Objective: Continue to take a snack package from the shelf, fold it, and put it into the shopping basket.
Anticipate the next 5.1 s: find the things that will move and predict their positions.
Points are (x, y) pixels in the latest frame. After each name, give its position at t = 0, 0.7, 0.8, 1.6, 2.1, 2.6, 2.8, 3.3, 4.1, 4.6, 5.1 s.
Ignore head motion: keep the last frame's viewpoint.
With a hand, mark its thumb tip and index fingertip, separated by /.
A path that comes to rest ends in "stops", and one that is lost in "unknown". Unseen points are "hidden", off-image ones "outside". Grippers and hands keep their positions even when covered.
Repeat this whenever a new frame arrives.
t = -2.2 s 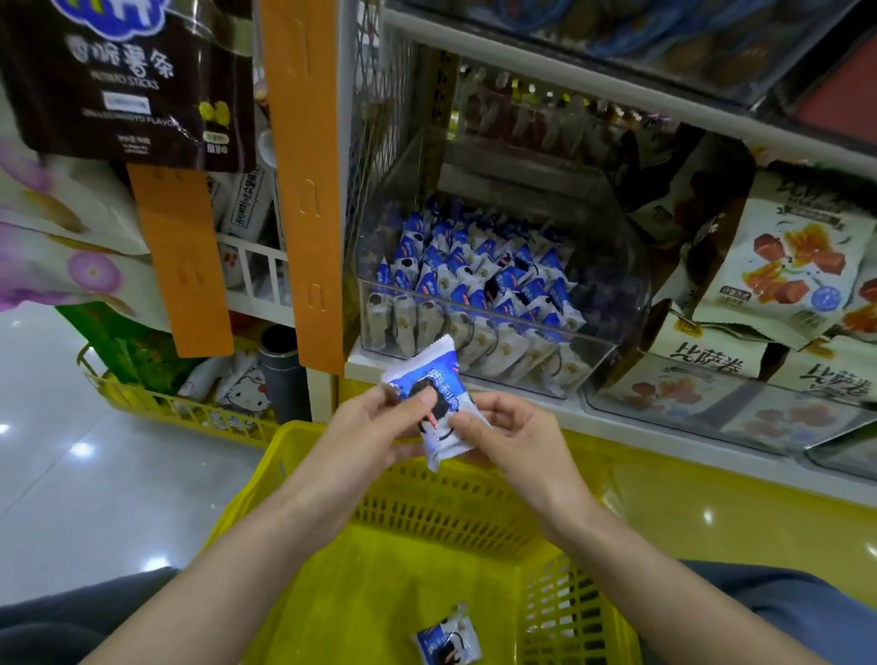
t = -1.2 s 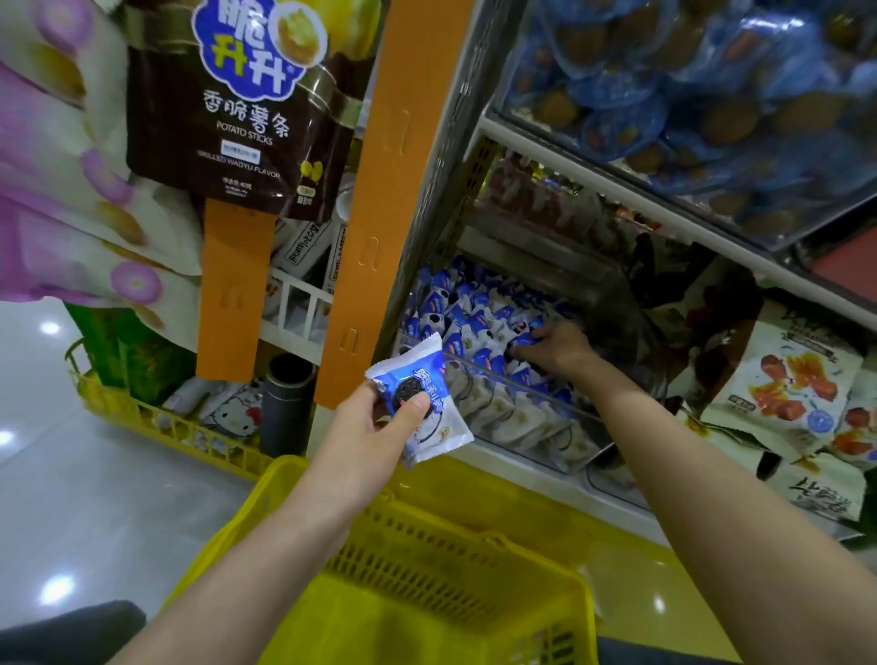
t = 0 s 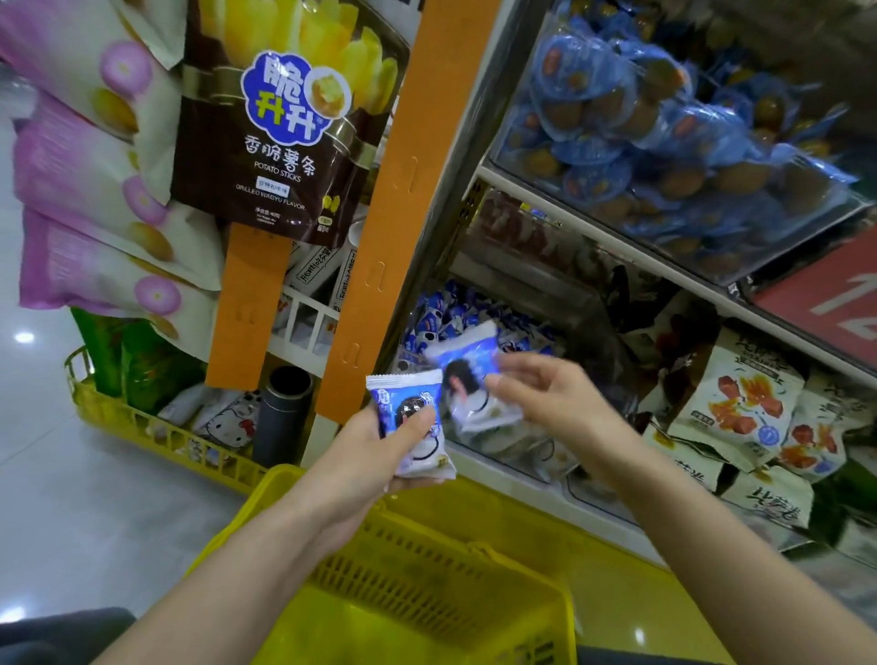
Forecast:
blue and white cookie packet: (473, 380) (509, 373) (506, 372) hidden hidden hidden hidden hidden hidden hidden hidden
blue and white cookie packet: (412, 424) (409, 406) (411, 407) (435, 451) (443, 530) (447, 480) (443, 500) (446, 536) (440, 465) (465, 483) (451, 491)
left hand: (439, 412)/(444, 402) (429, 394)/(426, 378) (430, 394)/(427, 378) (450, 445)/(457, 417) (441, 477)/(445, 496) (427, 461)/(430, 462) (432, 460)/(435, 476) (450, 486)/(451, 502) (432, 459)/(450, 462) (445, 472)/(436, 461) (437, 486)/(456, 465)
right hand: (479, 374)/(481, 366) (503, 368)/(515, 361) (496, 358)/(505, 356) (442, 422)/(441, 415) (445, 484)/(445, 488) (463, 507)/(468, 481) (446, 549)/(446, 515) (450, 501)/(452, 496) (466, 479)/(478, 453) (475, 468)/(438, 460) (449, 487)/(446, 468)

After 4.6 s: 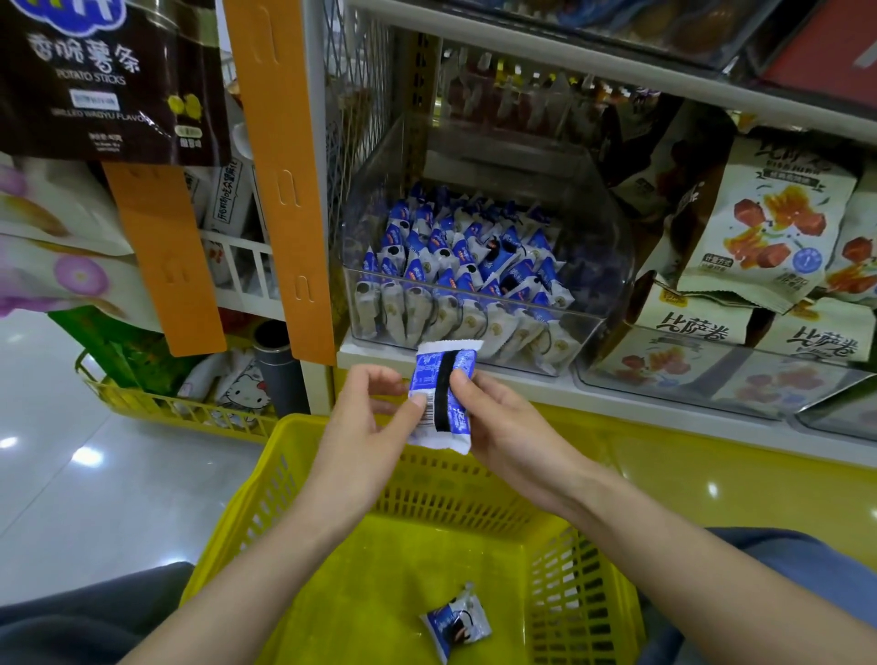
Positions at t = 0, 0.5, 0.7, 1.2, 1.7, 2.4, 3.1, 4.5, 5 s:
blue and white cookie packet: (444, 395) (432, 406) (429, 421) (434, 428) (446, 409) (435, 387) (419, 328) (437, 369) (509, 211)
blue and white cookie packet: hidden hidden hidden hidden hidden hidden (526, 245) (408, 335) (411, 350)
left hand: (421, 387)/(408, 379) (416, 404)/(428, 378) (415, 396)/(422, 389) (418, 397)/(423, 410) (449, 406)/(457, 397) (440, 384)/(446, 378) (429, 328)/(424, 318) (418, 315)/(450, 307) (413, 327)/(432, 332)
right hand: (447, 377)/(415, 378) (426, 402)/(429, 383) (418, 422)/(426, 399) (420, 424)/(429, 399) (422, 440)/(449, 392) (449, 392)/(444, 393) (512, 240)/(532, 262) (447, 309)/(435, 284) (510, 202)/(518, 185)

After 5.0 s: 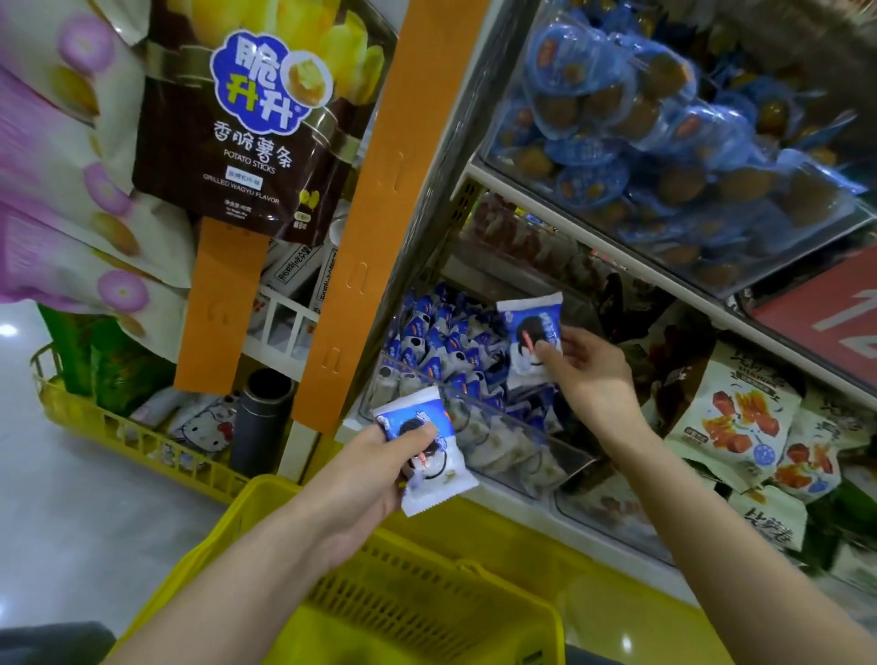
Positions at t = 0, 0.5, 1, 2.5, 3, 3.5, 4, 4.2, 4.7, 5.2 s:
blue and white cookie packet: (532, 343) (530, 364) (499, 367) hidden hidden hidden hidden hidden hidden hidden
blue and white cookie packet: (425, 448) (408, 404) (405, 409) (429, 529) (435, 518) (431, 547) (437, 539) (471, 480) (435, 477) (460, 509)
left hand: (435, 428)/(446, 435) (417, 386)/(430, 384) (413, 390)/(426, 391) (441, 477)/(450, 482) (425, 472)/(434, 475) (430, 493)/(440, 505) (434, 495)/(436, 493) (424, 467)/(433, 489) (435, 473)/(456, 465) (459, 514)/(459, 489)
right hand: (536, 338)/(543, 324) (526, 361)/(536, 342) (485, 367)/(499, 357) (448, 477)/(447, 486) (434, 553)/(447, 484) (442, 508)/(447, 503) (465, 495)/(465, 499) (494, 474)/(489, 476) (464, 486)/(467, 472) (462, 483)/(452, 491)

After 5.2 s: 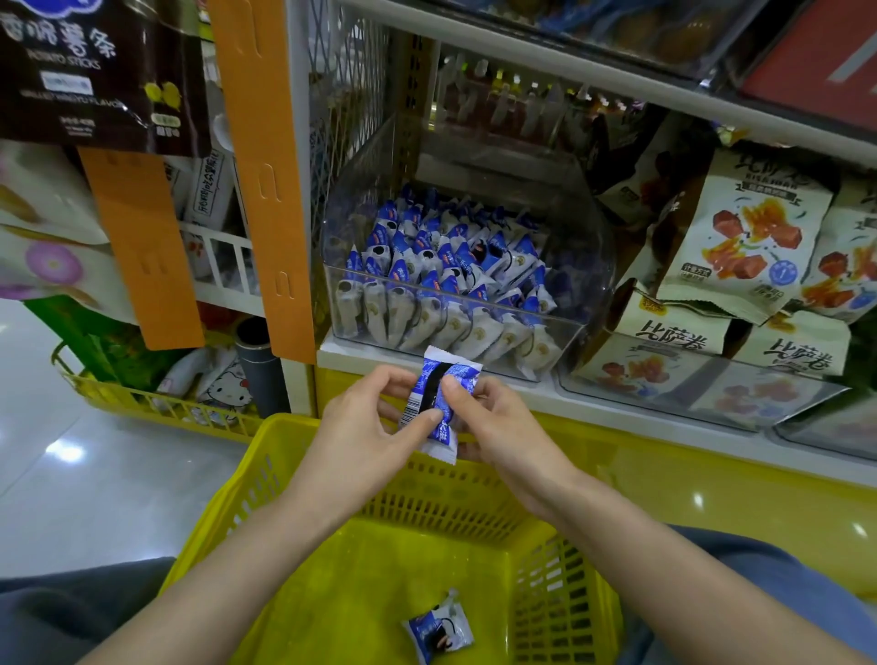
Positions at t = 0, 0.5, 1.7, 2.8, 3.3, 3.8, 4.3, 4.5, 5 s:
blue and white cookie packet: (440, 403) (426, 432) (420, 416) (362, 269) (347, 256) (356, 281) (377, 265) (393, 268) (518, 237)
blue and white cookie packet: hidden hidden hidden hidden (509, 270) (496, 208) (360, 316) stops
left hand: (439, 408)/(432, 383) (414, 402)/(410, 399) (389, 370)/(408, 395) (355, 269)/(358, 261) (344, 255)/(341, 249) (347, 271)/(351, 265) (379, 288)/(387, 272) (373, 291)/(399, 268) (374, 284)/(378, 270)
right hand: (437, 377)/(434, 388) (411, 418)/(425, 403) (421, 412)/(423, 385) (508, 251)/(521, 240) (493, 273)/(513, 288) (497, 164)/(499, 164) (394, 247)/(392, 237) (401, 276)/(389, 282) (518, 222)/(531, 213)

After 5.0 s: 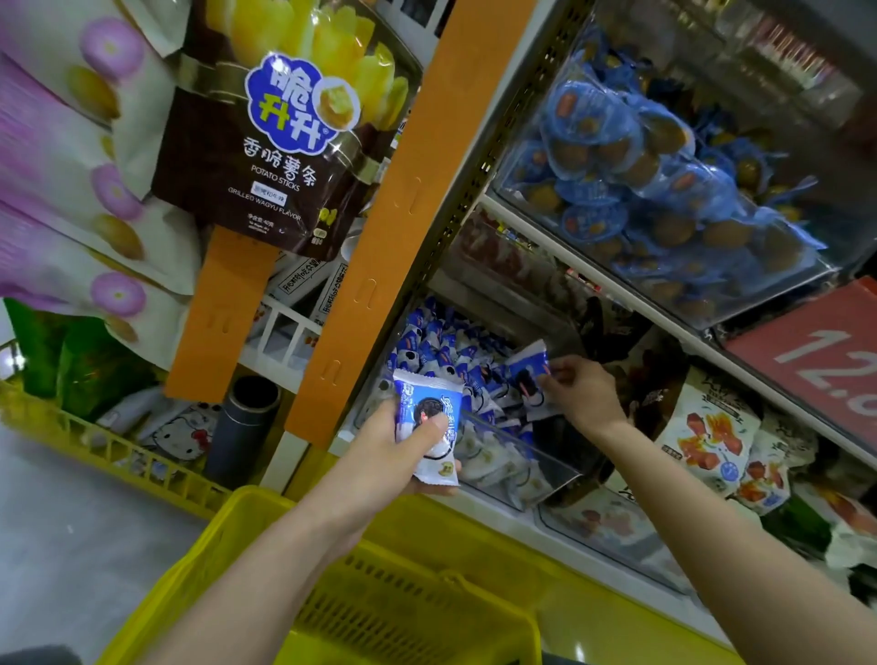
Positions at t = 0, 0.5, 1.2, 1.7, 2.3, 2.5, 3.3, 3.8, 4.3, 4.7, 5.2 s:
blue and white cookie packet: (532, 380) (500, 386) hidden hidden hidden hidden hidden hidden hidden hidden hidden
blue and white cookie packet: (428, 428) (432, 423) (445, 466) (439, 556) (448, 487) (433, 504) (432, 553) (443, 499) (427, 497) (437, 507) (443, 515)
left hand: (447, 409)/(449, 396) (449, 407)/(447, 392) (454, 449)/(462, 430) (446, 497)/(438, 517) (431, 483)/(428, 474) (411, 464)/(424, 471) (434, 496)/(439, 512) (408, 484)/(399, 500) (421, 485)/(424, 462) (445, 505)/(438, 467) (432, 499)/(448, 490)
right hand: (537, 370)/(545, 363) (491, 386)/(499, 381) (499, 384)/(483, 388) (444, 506)/(449, 515) (473, 481)/(477, 491) (432, 536)/(435, 505) (439, 507)/(442, 512) (471, 486)/(473, 491) (452, 499)/(449, 482) (444, 498)/(432, 497) (446, 499)/(448, 502)

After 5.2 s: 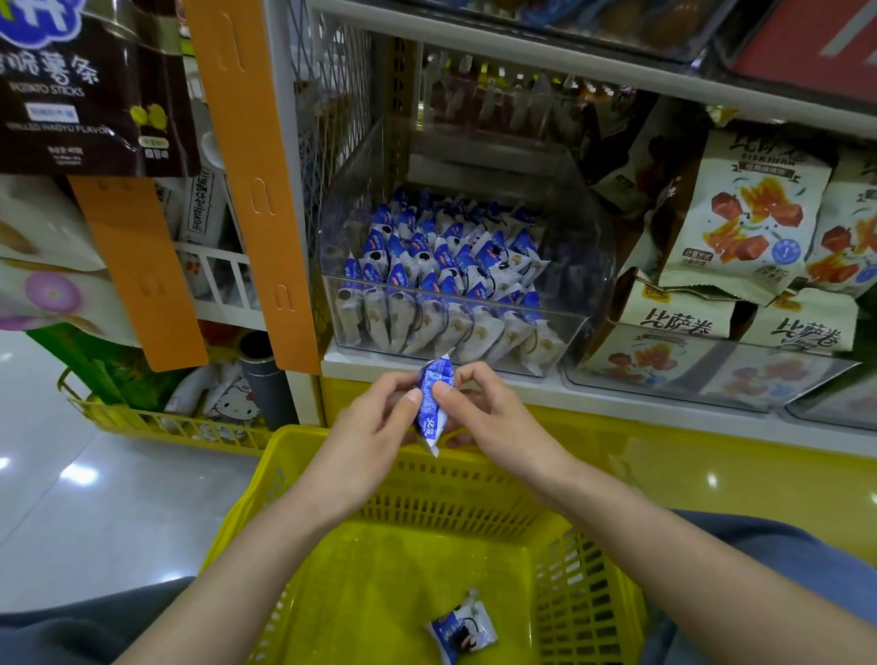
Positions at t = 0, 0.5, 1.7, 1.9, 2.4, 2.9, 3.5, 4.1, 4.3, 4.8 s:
blue and white cookie packet: (434, 403) (432, 416) (532, 261) (523, 264) hidden hidden hidden hidden hidden hidden
blue and white cookie packet: hidden hidden hidden hidden hidden (380, 215) (404, 167) (415, 413) (419, 430) (441, 456)
left hand: (416, 391)/(436, 378) (432, 393)/(437, 389) (410, 277)/(407, 282) (405, 274)/(407, 279) (375, 318)/(382, 301) (379, 323)/(388, 307) (390, 283)/(408, 265) (414, 387)/(424, 376) (420, 412)/(418, 394) (416, 394)/(421, 425)
right hand: (430, 386)/(438, 390) (412, 420)/(443, 399) (521, 253)/(536, 248) (511, 259)/(523, 273) (390, 203)/(388, 195) (369, 204)/(381, 205) (433, 128)/(428, 124) (430, 354)/(412, 379) (426, 393)/(412, 400) (424, 413)/(426, 421)

